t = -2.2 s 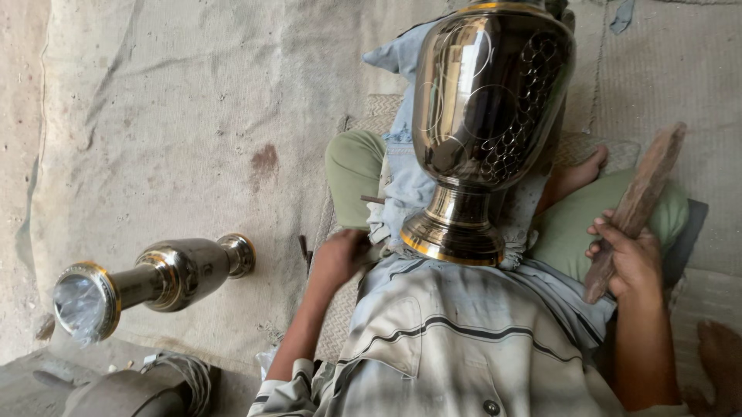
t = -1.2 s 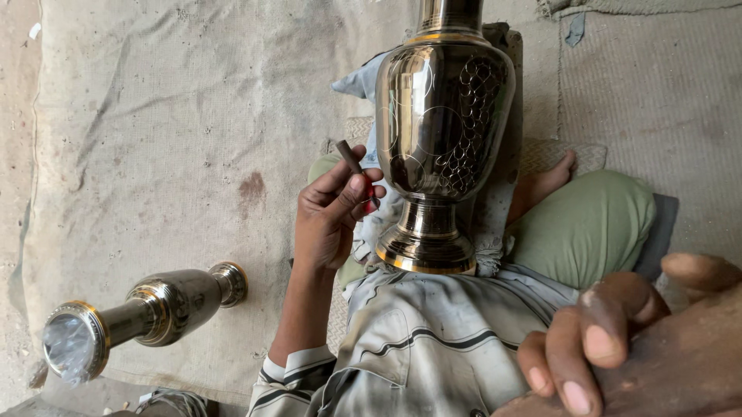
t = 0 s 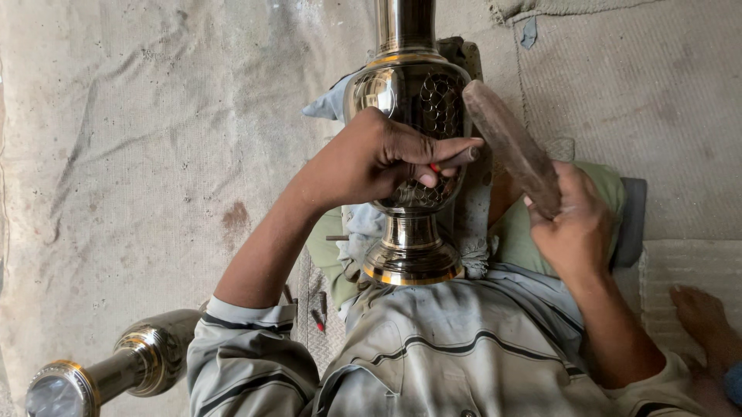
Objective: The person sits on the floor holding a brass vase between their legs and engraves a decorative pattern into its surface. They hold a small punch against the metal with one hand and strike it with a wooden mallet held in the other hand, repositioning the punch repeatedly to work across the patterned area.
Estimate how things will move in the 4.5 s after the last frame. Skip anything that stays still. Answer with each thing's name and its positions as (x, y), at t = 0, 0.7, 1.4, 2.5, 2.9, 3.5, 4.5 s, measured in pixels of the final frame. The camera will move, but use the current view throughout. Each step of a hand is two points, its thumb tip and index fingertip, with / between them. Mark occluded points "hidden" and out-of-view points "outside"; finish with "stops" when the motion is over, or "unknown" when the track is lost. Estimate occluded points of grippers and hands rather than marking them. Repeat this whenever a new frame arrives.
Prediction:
flat wooden mallet stick: (524, 160) (543, 124) (476, 71) (650, 152) (631, 237) (579, 93) (543, 127)
small metal punch with red band: (450, 162) (428, 157) (377, 172) (459, 168) (461, 195) (405, 168) (424, 168)
left hand: (411, 173)/(475, 143) (407, 171)/(433, 129) (395, 179)/(359, 143) (415, 189)/(462, 162) (436, 202)/(473, 194) (408, 182)/(413, 152) (423, 188)/(426, 145)
right hand: (527, 199)/(550, 163) (569, 151)/(563, 128) (563, 112)/(516, 82) (553, 184)/(569, 165) (534, 227)/(552, 214) (559, 144)/(566, 106) (583, 144)/(554, 99)

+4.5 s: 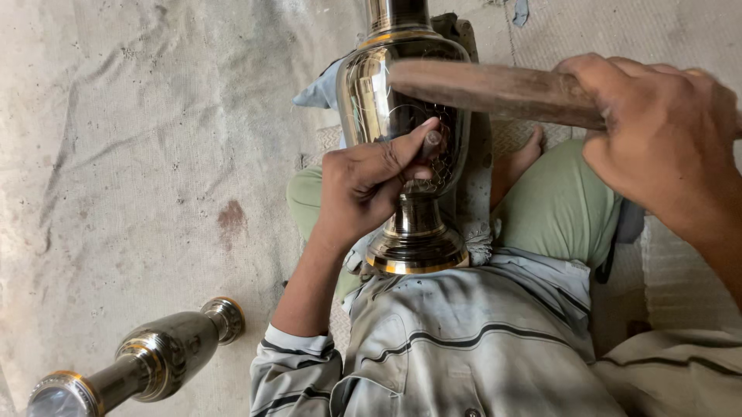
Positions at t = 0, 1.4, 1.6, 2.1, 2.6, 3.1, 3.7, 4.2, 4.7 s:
flat wooden mallet stick: (551, 98) (544, 93) (510, 91) (496, 122) (541, 113) (539, 110) (543, 152) (587, 177) (661, 232)
small metal punch with red band: (427, 148) (406, 163) (395, 166) (375, 198) (379, 176) (415, 168) (421, 185) (451, 186) (461, 202)
left hand: (426, 171)/(428, 124) (403, 178)/(409, 148) (381, 190)/(394, 160) (384, 190)/(389, 178) (395, 186)/(389, 176) (396, 184)/(421, 147) (421, 183)/(438, 152) (411, 200)/(458, 177) (419, 209)/(457, 199)
right hand: (593, 114)/(561, 67) (603, 124)/(552, 100) (593, 113)/(525, 85) (564, 118)/(496, 60) (620, 133)/(580, 85) (591, 141)/(569, 82) (587, 159)/(575, 124) (557, 188)/(574, 172) (553, 210)/(587, 198)

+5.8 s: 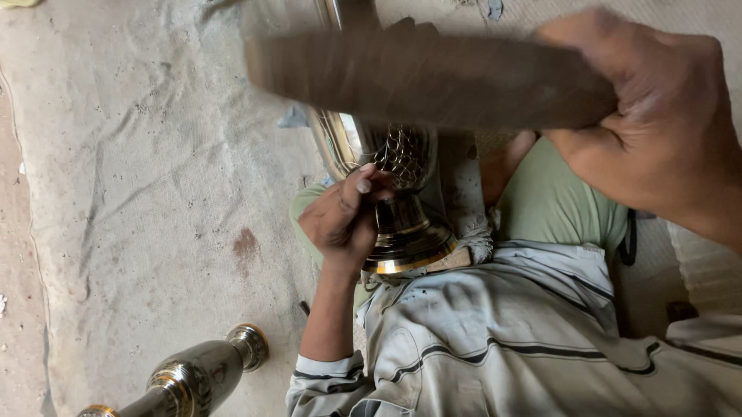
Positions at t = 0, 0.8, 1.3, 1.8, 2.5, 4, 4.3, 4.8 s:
flat wooden mallet stick: (475, 81) (500, 138) (534, 131) (428, 73) (608, 112) (505, 151) (515, 171) (512, 147)
small metal punch with red band: (371, 183) (373, 170) (374, 161) (338, 184) (382, 189) (387, 176) (391, 179) (407, 179)
left hand: (366, 192)/(374, 172) (380, 185)/(389, 173) (370, 185)/(366, 155) (360, 183)/(323, 159) (368, 195)/(378, 172) (365, 188)/(393, 161) (359, 190)/(393, 166) (384, 187)/(424, 166)
right hand: (536, 117)/(511, 88) (582, 130)/(523, 89) (540, 178)/(551, 153) (494, 109)/(451, 82) (523, 147)/(528, 106) (518, 177)/(523, 155) (537, 181)/(527, 154) (507, 188)/(524, 166)

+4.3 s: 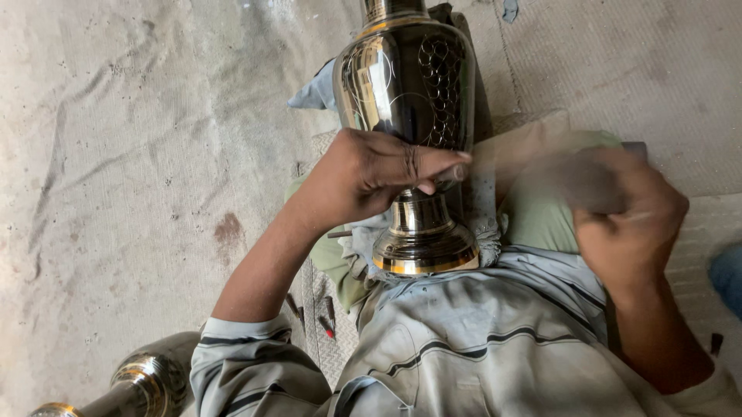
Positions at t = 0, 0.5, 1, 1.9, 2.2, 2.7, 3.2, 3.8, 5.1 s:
flat wooden mallet stick: (562, 180) (553, 154) (620, 170) (659, 190) (558, 196) (560, 197) (528, 147) (510, 32) (539, 106)
small metal punch with red band: (444, 177) (464, 179) (464, 178) (479, 196) (453, 190) (388, 157) (325, 126) (375, 125) (411, 142)
left hand: (402, 185)/(453, 163) (432, 185)/(489, 166) (408, 187)/(464, 172) (433, 205)/(476, 195) (423, 196)/(480, 173) (429, 194)/(462, 164) (358, 150)/(334, 115) (394, 142)/(360, 93) (398, 153)/(441, 101)
right hand: (583, 192)/(581, 163) (542, 195)/(564, 175) (558, 187)/(572, 190) (547, 201)/(559, 201) (567, 193)/(584, 176) (596, 190)/(596, 170) (530, 187)/(559, 152) (530, 59)/(509, 13) (579, 92)/(569, 73)

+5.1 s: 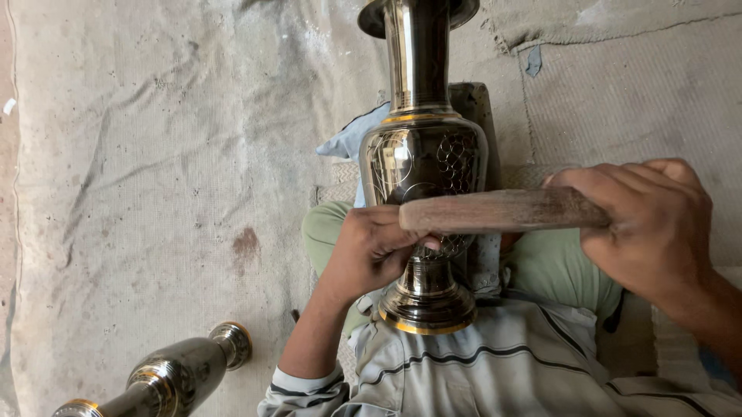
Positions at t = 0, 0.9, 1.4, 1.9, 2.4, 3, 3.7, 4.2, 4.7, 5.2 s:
flat wooden mallet stick: (539, 208) (543, 214) (530, 201) (547, 206) (529, 142) (496, 131) (643, 98) (561, 166) (642, 143) (492, 127)
small metal punch with red band: (422, 235) (431, 244) (459, 227) (433, 224) (385, 209) (390, 207) (430, 215) (440, 211) (419, 201) (382, 207)
left hand: (411, 237)/(451, 211) (424, 249)/(436, 230) (411, 236)/(475, 212) (405, 233)/(445, 207) (402, 217)/(379, 182) (409, 215)/(383, 181) (402, 232)/(435, 194) (399, 221)/(453, 202) (392, 221)/(422, 185) (394, 220)/(377, 187)
right hand: (576, 202)/(567, 188) (581, 227)/(571, 202) (549, 232)/(564, 194) (565, 219)/(578, 191) (593, 159)/(547, 136) (560, 133)/(509, 106) (567, 176)/(582, 151) (560, 204)/(560, 181) (562, 200)/(574, 174) (534, 130)/(482, 101)

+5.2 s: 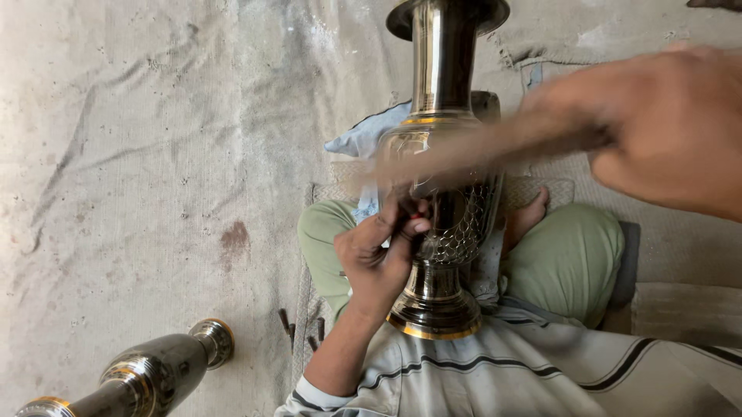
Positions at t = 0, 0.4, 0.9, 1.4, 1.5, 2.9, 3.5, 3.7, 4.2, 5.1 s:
flat wooden mallet stick: (533, 133) (543, 156) (582, 169) (679, 267) (567, 269) (573, 128) (635, 112) (610, 120) (546, 78) (586, 162)
small metal punch with red band: (408, 206) (410, 220) (482, 215) (501, 240) (499, 243) (420, 213) (420, 180) (427, 184) (428, 187) (487, 181)
left hand: (418, 220)/(407, 186) (422, 225)/(401, 188) (445, 232)/(503, 190) (448, 242)/(510, 237) (451, 242)/(513, 240) (424, 226)/(418, 189) (441, 200)/(404, 154) (448, 196)/(427, 169) (443, 198)/(419, 160) (465, 199)/(502, 161)
right hand: (576, 139)/(526, 106) (620, 172)/(564, 131) (592, 210)/(602, 166) (576, 264)/(593, 255) (570, 268)/(589, 256) (616, 149)/(548, 115) (664, 123)/(617, 83) (646, 122)/(598, 89) (638, 82)/(571, 82) (622, 184)/(603, 147)

